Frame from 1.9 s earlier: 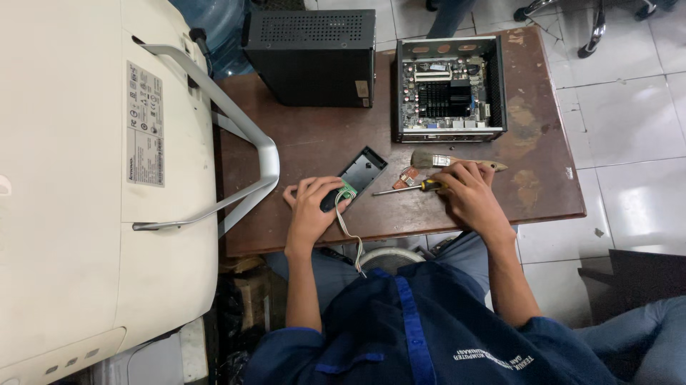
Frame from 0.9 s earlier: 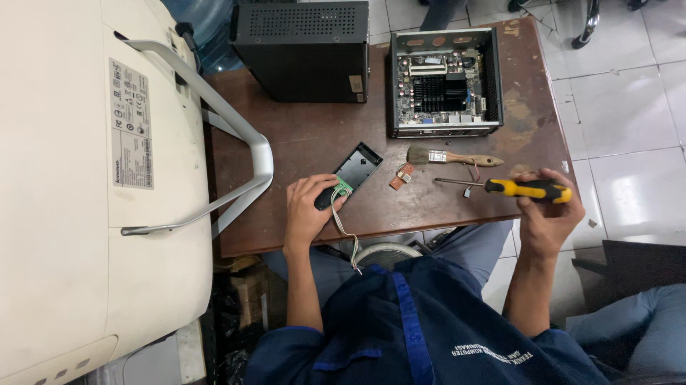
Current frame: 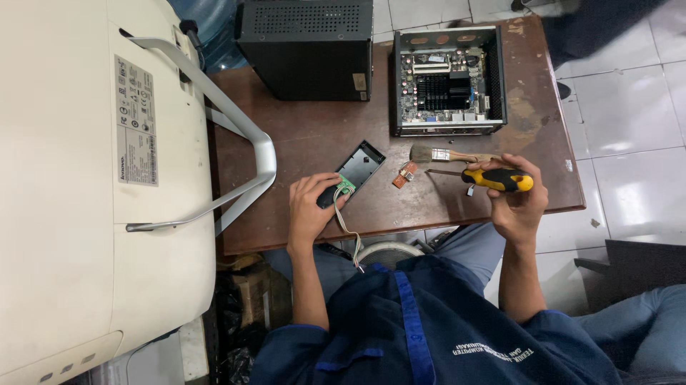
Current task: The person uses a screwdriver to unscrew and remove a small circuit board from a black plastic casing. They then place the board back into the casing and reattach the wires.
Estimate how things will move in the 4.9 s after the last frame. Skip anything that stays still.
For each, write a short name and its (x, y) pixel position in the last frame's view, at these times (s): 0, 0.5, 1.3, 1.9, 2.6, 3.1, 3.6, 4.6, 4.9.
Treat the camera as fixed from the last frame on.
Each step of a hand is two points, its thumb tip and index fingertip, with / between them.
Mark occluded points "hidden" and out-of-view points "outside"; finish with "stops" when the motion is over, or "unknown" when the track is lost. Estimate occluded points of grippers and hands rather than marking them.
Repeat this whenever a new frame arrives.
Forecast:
yellow and black screwdriver: (482, 178) (487, 177) (401, 173) (399, 174) (399, 179) (401, 174) (402, 174) (412, 180) (400, 185)
left hand: (349, 198)/(342, 182) (350, 198)/(342, 182) (347, 199)/(331, 175) (349, 199)/(339, 177) (349, 196)/(340, 180) (348, 196)/(340, 170) (337, 183)/(344, 173) stops
right hand: (486, 189)/(504, 156) (499, 189)/(521, 156) (415, 183)/(428, 159) (414, 183)/(424, 159) (409, 189)/(422, 165) (422, 182)/(431, 160) (424, 180)/(432, 158) (434, 190)/(445, 165) (414, 195)/(427, 170)

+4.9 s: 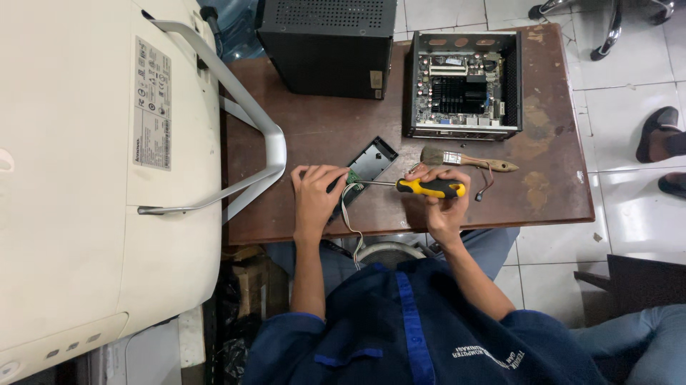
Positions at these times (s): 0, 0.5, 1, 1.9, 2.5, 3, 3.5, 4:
yellow and black screwdriver: (413, 186) (414, 183) (408, 183) (411, 179) (408, 175) (406, 173) (403, 177) (401, 179)
right hand: (426, 196)/(440, 173) (430, 193)/(443, 171) (422, 194)/(435, 174) (425, 190)/(438, 169) (420, 185)/(434, 165) (420, 184)/(433, 162) (414, 186)/(429, 163) (408, 190)/(425, 168)

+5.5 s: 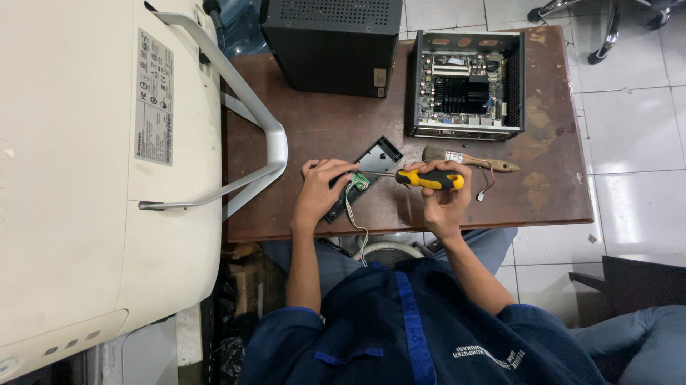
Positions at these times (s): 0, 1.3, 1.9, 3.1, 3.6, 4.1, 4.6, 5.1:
yellow and black screwdriver: (412, 178) (412, 172) (416, 167) (427, 166) (431, 171) (429, 171) stops
right hand: (424, 189)/(439, 167) (423, 181)/(439, 159) (436, 170)/(447, 150) (451, 169)/(464, 152) (453, 173)/(465, 156) (451, 171)/(460, 155) (449, 170)/(461, 153) (439, 177)/(453, 156)

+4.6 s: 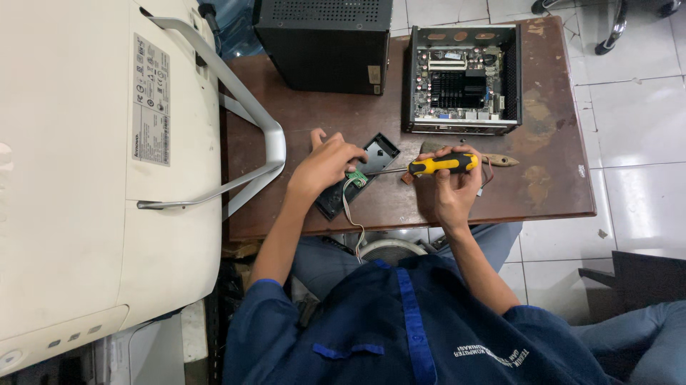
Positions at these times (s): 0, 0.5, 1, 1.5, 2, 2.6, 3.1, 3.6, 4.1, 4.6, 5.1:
yellow and black screwdriver: (423, 167) (418, 167) (411, 168) (409, 170) (412, 171) (408, 169) (382, 163) (378, 168) (367, 163) (364, 156) (363, 153)
right hand: (443, 166)/(455, 148) (433, 172)/(447, 151) (426, 175)/(440, 154) (423, 178)/(437, 156) (425, 180)/(440, 158) (420, 178)/(436, 156) (387, 170)/(400, 139) (381, 176)/(389, 155) (384, 165)/(364, 148) (379, 148)/(367, 131) (369, 146)/(361, 132)

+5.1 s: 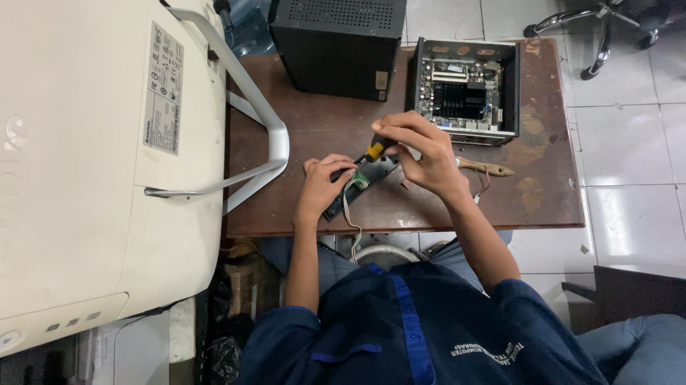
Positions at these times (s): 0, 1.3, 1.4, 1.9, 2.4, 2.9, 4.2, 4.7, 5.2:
left hand: (354, 173)/(359, 167) (365, 194)/(359, 168) stops
right hand: (380, 146)/(374, 131) (380, 148)/(364, 135) (376, 155)/(368, 140) (368, 159)/(367, 140) (375, 151)/(373, 126) (372, 154)/(365, 134) (372, 163)/(369, 140) (371, 163)/(363, 151) (384, 146)/(393, 124)

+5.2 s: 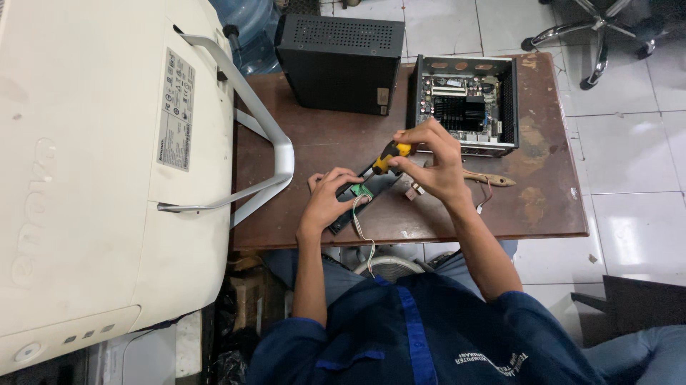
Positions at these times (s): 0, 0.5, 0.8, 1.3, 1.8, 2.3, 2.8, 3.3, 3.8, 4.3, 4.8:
yellow and black screwdriver: (383, 164) (371, 168) (366, 171) (366, 169) (360, 175) (365, 177) (369, 171) stops
right hand: (386, 160)/(394, 139) (377, 163)/(366, 153) (366, 175)/(355, 164) (366, 171)/(358, 159) (366, 170)/(344, 168) (363, 177)/(352, 172) (372, 170)/(357, 165) (371, 174)/(358, 168) (362, 180)/(362, 159) (385, 167)/(367, 155) (366, 181)/(370, 157)

